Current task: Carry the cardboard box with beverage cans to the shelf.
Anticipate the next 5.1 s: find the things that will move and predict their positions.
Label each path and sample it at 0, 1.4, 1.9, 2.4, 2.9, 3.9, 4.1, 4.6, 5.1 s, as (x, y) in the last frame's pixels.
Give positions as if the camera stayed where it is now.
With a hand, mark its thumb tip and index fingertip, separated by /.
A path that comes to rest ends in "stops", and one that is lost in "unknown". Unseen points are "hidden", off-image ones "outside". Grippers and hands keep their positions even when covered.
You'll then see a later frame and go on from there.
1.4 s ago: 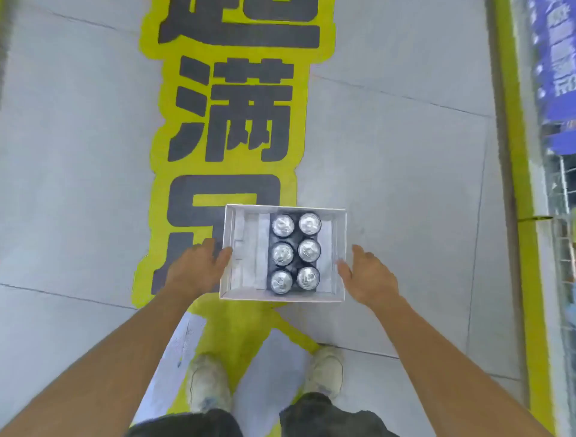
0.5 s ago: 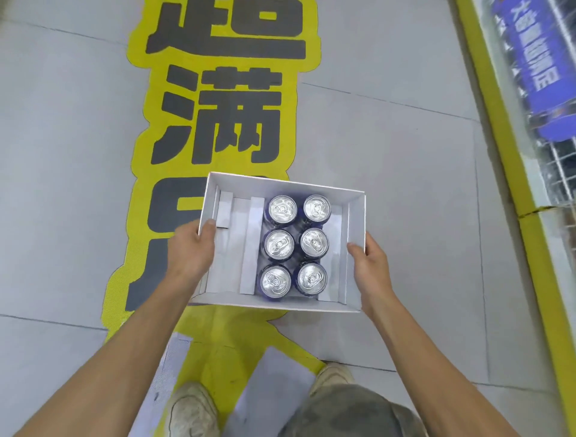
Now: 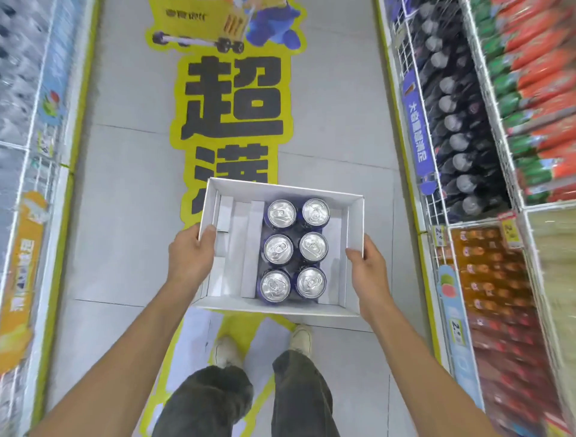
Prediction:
white cardboard box: (282, 247) outside outside outside outside outside outside outside outside
blue Pepsi can: (278, 250) outside outside outside outside outside outside outside outside
blue Pepsi can: (313, 247) outside outside outside outside outside outside outside outside
blue Pepsi can: (275, 287) outside outside outside outside outside outside outside outside
blue Pepsi can: (311, 283) outside outside outside outside outside outside outside outside
blue Pepsi can: (281, 214) outside outside outside outside outside outside outside outside
blue Pepsi can: (315, 213) outside outside outside outside outside outside outside outside
left hand: (210, 227)/(208, 248) outside outside outside outside outside outside outside outside
right hand: (349, 254)/(340, 235) outside outside outside outside outside outside outside outside

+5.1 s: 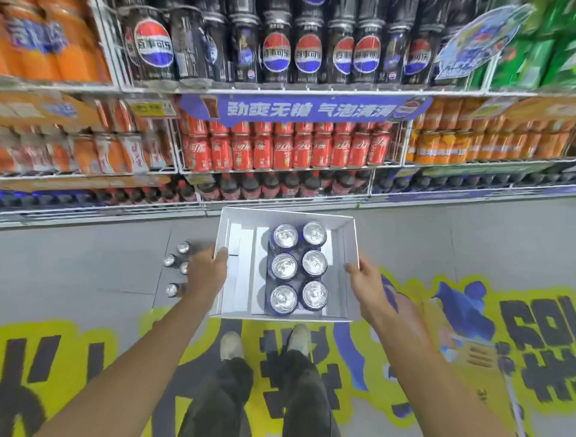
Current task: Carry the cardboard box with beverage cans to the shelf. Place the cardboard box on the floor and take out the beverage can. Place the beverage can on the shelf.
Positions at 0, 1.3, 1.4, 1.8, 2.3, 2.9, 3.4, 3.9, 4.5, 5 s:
white cardboard box: (285, 265) (277, 247) stops
blue Pepsi can: (284, 266) (277, 249) (277, 249) (277, 249) (277, 249) (277, 248) (286, 232) (393, 127) outside outside
blue Pepsi can: (314, 263) (290, 246) (290, 246) (289, 246) (289, 246) (289, 245) (304, 232) (431, 134) outside outside
blue Pepsi can: (284, 299) (278, 262) stops
blue Pepsi can: (314, 296) (291, 259) stops
blue Pepsi can: (314, 234) (288, 233) stops
left hand: (226, 247)/(227, 263) (249, 246)/(248, 252) (248, 246)/(249, 252) (257, 243)/(250, 234) (282, 255)/(269, 249) (282, 253)/(273, 246) (290, 227)/(286, 220) (400, 110)/(398, 100) outside unknown
right hand: (351, 270)/(338, 256) (306, 247)/(299, 241) (306, 246)/(300, 240) (302, 244)/(306, 234) (288, 252)/(295, 247) (285, 252)/(292, 246) (301, 233)/(305, 225) (430, 112)/(429, 107) outside outside

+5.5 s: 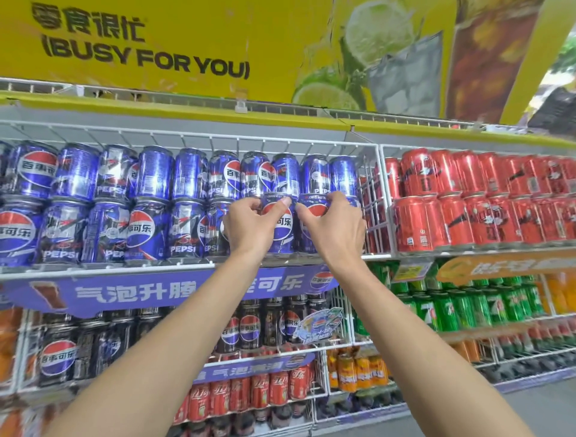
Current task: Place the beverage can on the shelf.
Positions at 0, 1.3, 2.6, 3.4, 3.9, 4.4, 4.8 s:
left hand: (287, 194)/(268, 219) (283, 255)/(259, 208) outside outside outside outside outside
right hand: (299, 200)/(330, 201) (296, 238)/(315, 207) outside outside outside outside outside

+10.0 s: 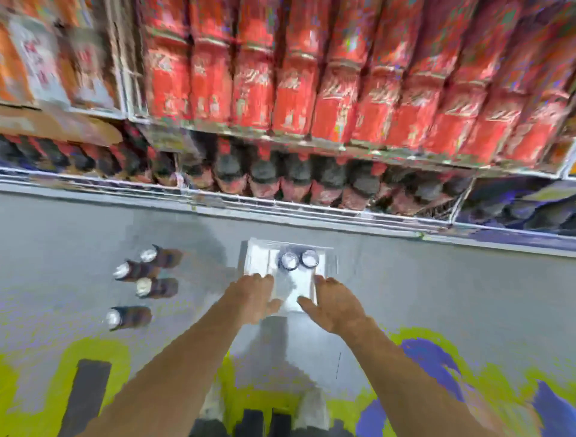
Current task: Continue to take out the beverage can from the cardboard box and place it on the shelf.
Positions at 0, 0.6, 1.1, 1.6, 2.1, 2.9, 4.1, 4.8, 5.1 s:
blue Pepsi can: (288, 260) (288, 260) (290, 261) (299, 243) hidden hidden hidden hidden hidden
blue Pepsi can: (310, 259) (310, 259) (308, 260) (327, 255) hidden hidden hidden hidden hidden
left hand: (280, 298)/(265, 283) (287, 274)/(276, 262) (296, 269)/(286, 253) (302, 262)/(296, 238) unknown
right hand: (300, 294)/(319, 281) (304, 271)/(319, 269) (301, 267)/(314, 259) (315, 268)/(328, 249) unknown

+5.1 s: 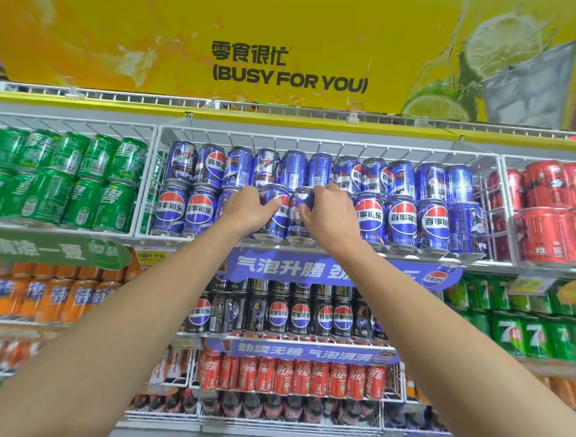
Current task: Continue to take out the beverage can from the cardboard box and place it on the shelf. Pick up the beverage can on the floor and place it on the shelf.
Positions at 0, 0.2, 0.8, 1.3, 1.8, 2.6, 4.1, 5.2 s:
blue Pepsi can: hidden hidden hidden outside outside outside (95, 368) (188, 196)
blue Pepsi can: outside outside outside outside outside outside (160, 367) (235, 206)
left hand: (282, 198)/(260, 211) (280, 217)/(259, 192) (209, 287)/(202, 245) outside outside outside (114, 376)/(117, 348) (202, 178)/(192, 183)
right hand: (304, 204)/(314, 208) (299, 211)/(312, 199) (224, 272)/(256, 230) (2, 376)/(53, 332) outside outside (138, 375)/(154, 350) (213, 181)/(243, 180)

